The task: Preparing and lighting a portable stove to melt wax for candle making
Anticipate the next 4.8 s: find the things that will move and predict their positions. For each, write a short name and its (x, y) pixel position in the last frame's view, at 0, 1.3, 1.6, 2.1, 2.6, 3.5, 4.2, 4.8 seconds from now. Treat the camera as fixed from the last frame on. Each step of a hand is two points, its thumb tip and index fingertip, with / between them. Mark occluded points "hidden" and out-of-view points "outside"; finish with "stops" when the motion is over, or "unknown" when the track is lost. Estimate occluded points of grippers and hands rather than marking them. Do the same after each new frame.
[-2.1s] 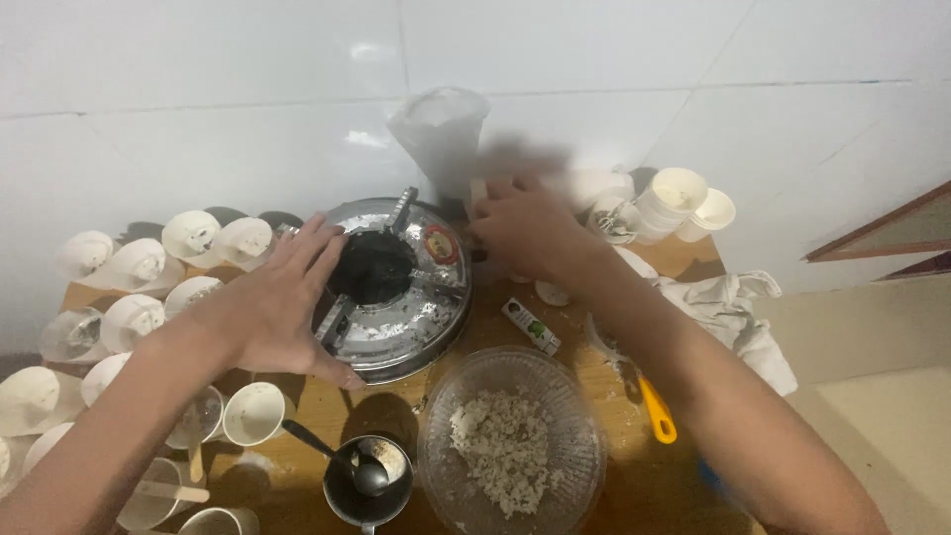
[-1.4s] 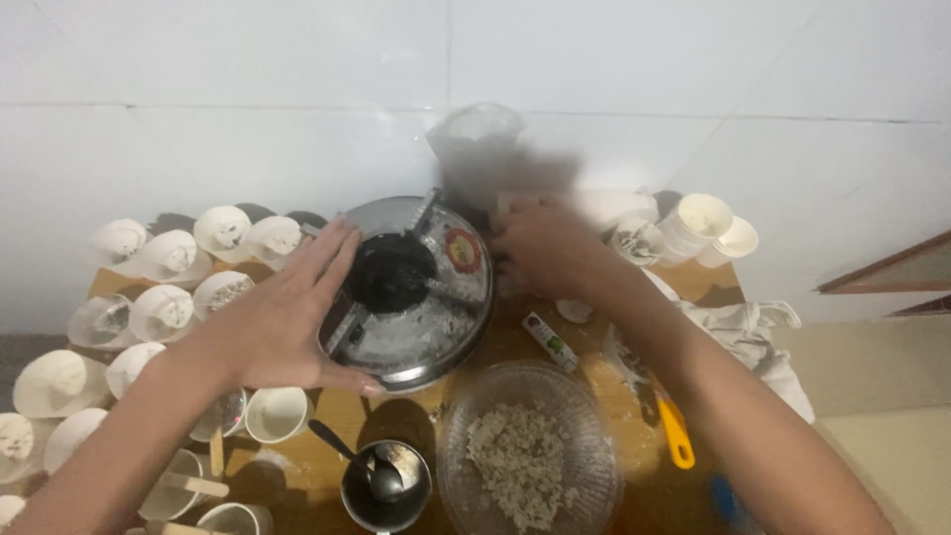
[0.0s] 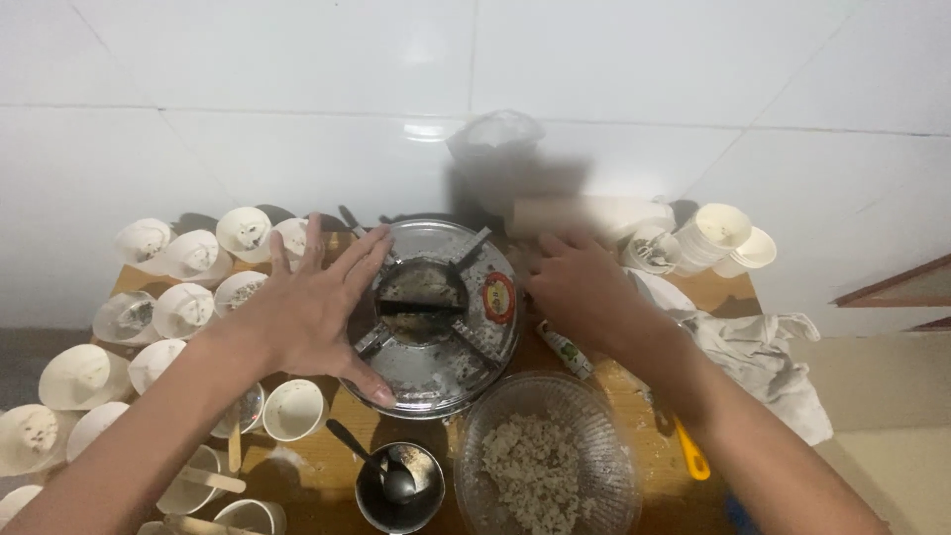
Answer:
left hand: (395, 407)/(393, 230) (398, 402)/(392, 233) (397, 403)/(391, 232) (399, 402)/(389, 235) (398, 401)/(390, 235) (419, 311)/(408, 290) (579, 406)/(476, 266) (439, 303)/(650, 299)
right hand: (548, 298)/(513, 257) (541, 285)/(524, 273) (536, 318)/(559, 317) (550, 297)/(554, 301) (553, 296)/(551, 300) (707, 366)/(708, 341) outside (758, 383)/(773, 350)

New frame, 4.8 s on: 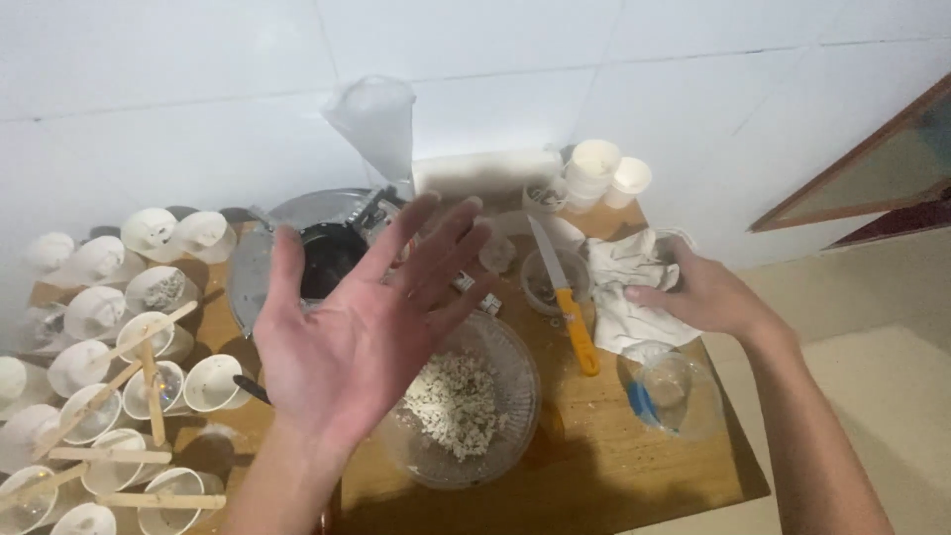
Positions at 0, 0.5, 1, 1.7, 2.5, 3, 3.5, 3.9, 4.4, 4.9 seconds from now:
white cloth rag: (636, 290) (887, 155) (902, 167) (824, 132) (767, 241) (632, 286) (633, 275) stops
clear plastic tub of blue fuel: (673, 392) (673, 392) (673, 392) (673, 392) (673, 392) (673, 392) (675, 407) (719, 418) (502, 495) (201, 495)
left hand: (267, 228)/(430, 191) (822, 138)/(853, 175) (914, 224)/(858, 255) (860, 147)/(856, 51) (481, 179)/(461, 205) unknown
right hand: (630, 288)/(649, 262) (896, 212)/(920, 217) (937, 205)/outside (898, 124)/(888, 114) (828, 172)/(802, 178) (663, 216)/(667, 224) (648, 445)/(696, 347) (657, 441)/(748, 350) (546, 378)/(554, 317) (648, 329)/(649, 332)

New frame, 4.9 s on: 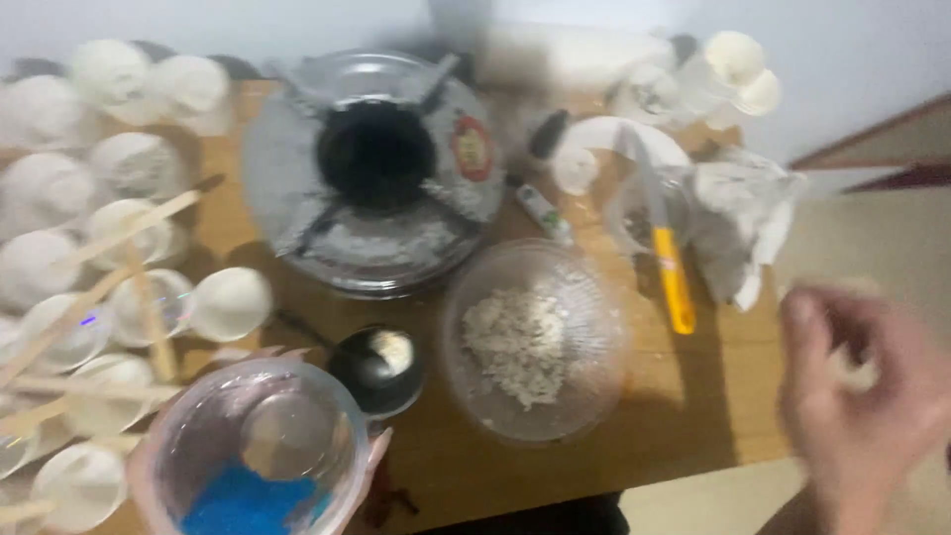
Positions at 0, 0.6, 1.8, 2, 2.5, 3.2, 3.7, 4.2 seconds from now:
clear plastic tub of blue fuel: (256, 453) (437, 391) (484, 307) (499, 299) (474, 281) (467, 284) (471, 284) (463, 275)
orange-handled scissors: hidden hidden (700, 435) (654, 411) (590, 333) (575, 291) (574, 287) (559, 287)
left hand: (393, 425)/(268, 358) (536, 401)/(458, 309) (554, 355)/(478, 211) (544, 350)/(506, 212) (543, 335)/(473, 201) (526, 324)/(467, 201) (530, 332)/(482, 203) (517, 326)/(471, 197)
right hand: (805, 305)/(801, 306) (613, 398)/(626, 380) (741, 451)/(764, 452) (678, 437)/(701, 429) (641, 383)/(686, 351) (628, 358)/(728, 288) (643, 331)/(739, 278) (626, 317)/(683, 281)

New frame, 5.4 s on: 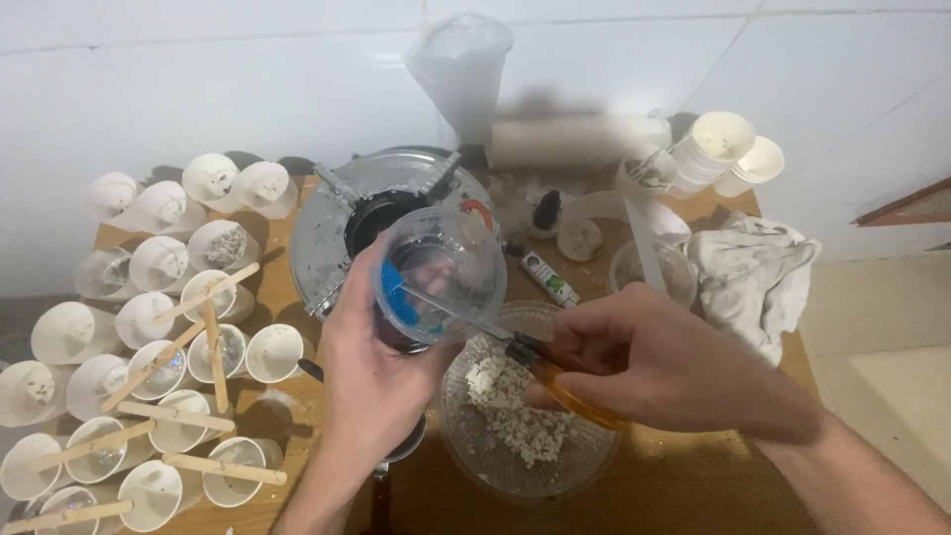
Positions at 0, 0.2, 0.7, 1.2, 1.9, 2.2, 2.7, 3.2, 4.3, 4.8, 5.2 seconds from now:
clear plastic tub of blue fuel: (438, 275) (435, 273) (426, 265) (423, 273) (433, 263) (431, 264) (648, 318) (771, 421) (750, 440) stops
orange-handled scissors: (520, 351) (517, 350) (516, 347) (523, 369) (512, 371) (524, 360) (753, 440) outside (859, 465) (786, 412) (613, 313)
white and green lighter: (548, 279) (548, 279) (548, 279) (548, 279) (548, 279) (548, 279) (548, 279) (548, 279) (564, 291) (461, 251) (314, 192)
small blue fuel chunk: (392, 279) (389, 276) (379, 274) (375, 285) (386, 277) (399, 261) (669, 287) (811, 387) (805, 321) (725, 277) (524, 201)
left hand: (478, 319)/(404, 221) (475, 318)/(403, 220) (474, 315)/(407, 223) (468, 315)/(393, 221) (472, 304)/(399, 211) (479, 309)/(398, 213) (626, 378)/(631, 258) (720, 454)/(772, 365) (565, 290)/(579, 286) (567, 233)/(575, 237) (280, 154)/(340, 235)
right hand: (533, 395)/(609, 382) (525, 395)/(604, 381) (522, 386)/(590, 387) (537, 409)/(609, 394) (520, 414)/(596, 394) (529, 407)/(591, 401) (745, 478)/(795, 480) outside (843, 512)/outside (771, 456)/(838, 479) (610, 353)/(638, 365)

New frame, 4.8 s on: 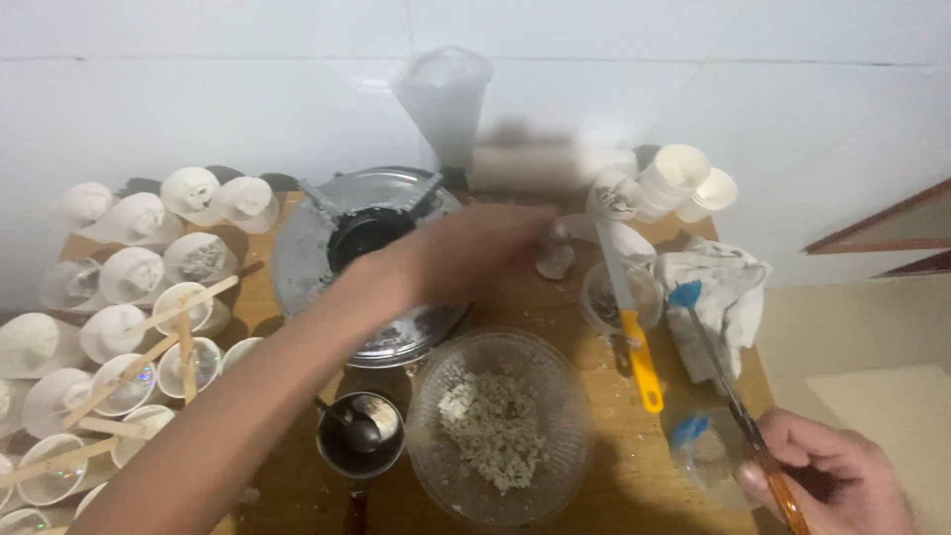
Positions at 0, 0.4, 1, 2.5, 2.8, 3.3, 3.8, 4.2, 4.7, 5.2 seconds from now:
orange-handled scissors: (743, 421) (584, 327) (456, 268) (423, 249) (444, 222) (401, 239) hidden hidden hidden (409, 239)
white and green lighter: (440, 268) (273, 205) (264, 203) (83, 337) (134, 426) (186, 449) (199, 462) (224, 477) (270, 501) (314, 515)
small blue fuel chunk: (685, 294) (500, 221) (383, 187) (377, 262) stops
left hand: (541, 250)/(548, 254) (269, 168)/(324, 248) (333, 195)/(321, 267) outside/(155, 348) (109, 427)/(199, 403) (222, 460)/(276, 427) (234, 470)/(304, 439) (260, 470)/(318, 447) (289, 490)/(339, 463) (328, 497)/(366, 479)
right hand: (731, 463)/(791, 483) (581, 365)/(607, 377) (465, 290)/(463, 305) (422, 282)/(486, 278) (504, 223)/(515, 231) (476, 186)/(468, 259) (431, 207)/(428, 268) (456, 205)/(454, 266) (431, 206)/(431, 250) (463, 198)/(465, 238)

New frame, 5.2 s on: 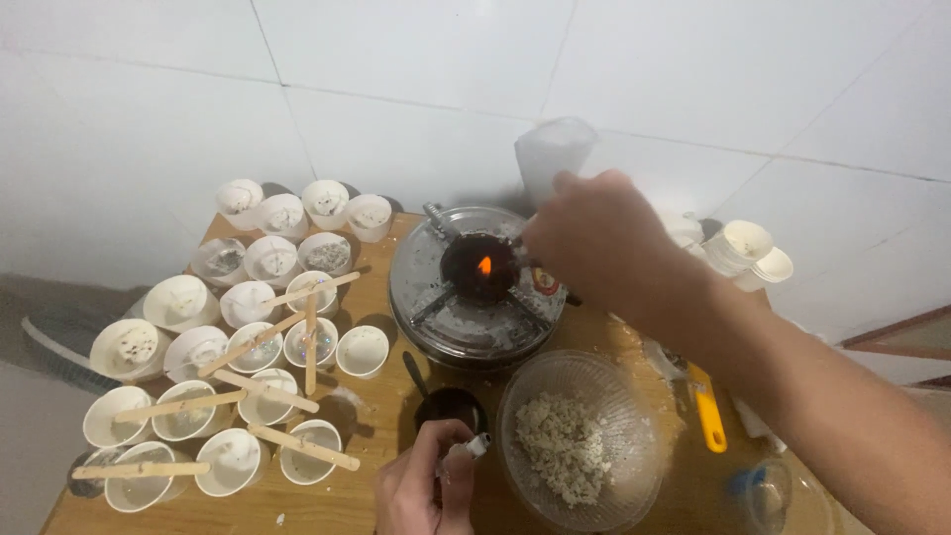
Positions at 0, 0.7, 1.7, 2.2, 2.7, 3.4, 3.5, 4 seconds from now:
orange-handled scissors: (528, 253) hidden (733, 370) (668, 395) (656, 407) hidden hidden hidden
white and green lighter: (467, 450) (462, 441) (529, 431) (591, 380) (657, 327) hidden hidden hidden
left hand: (459, 448)/(474, 450) (460, 438)/(474, 443) (549, 455)/(524, 406) (614, 350)/(636, 321) (592, 287)/(608, 294) (432, 304)/(393, 331) (434, 301)/(390, 331) (444, 299)/(397, 331)
right hand: (579, 226)/(578, 257) (560, 234)/(558, 275) (739, 394)/(771, 393) (693, 413)/(710, 439) (674, 408)/(695, 423) (575, 296)/(583, 306) stops

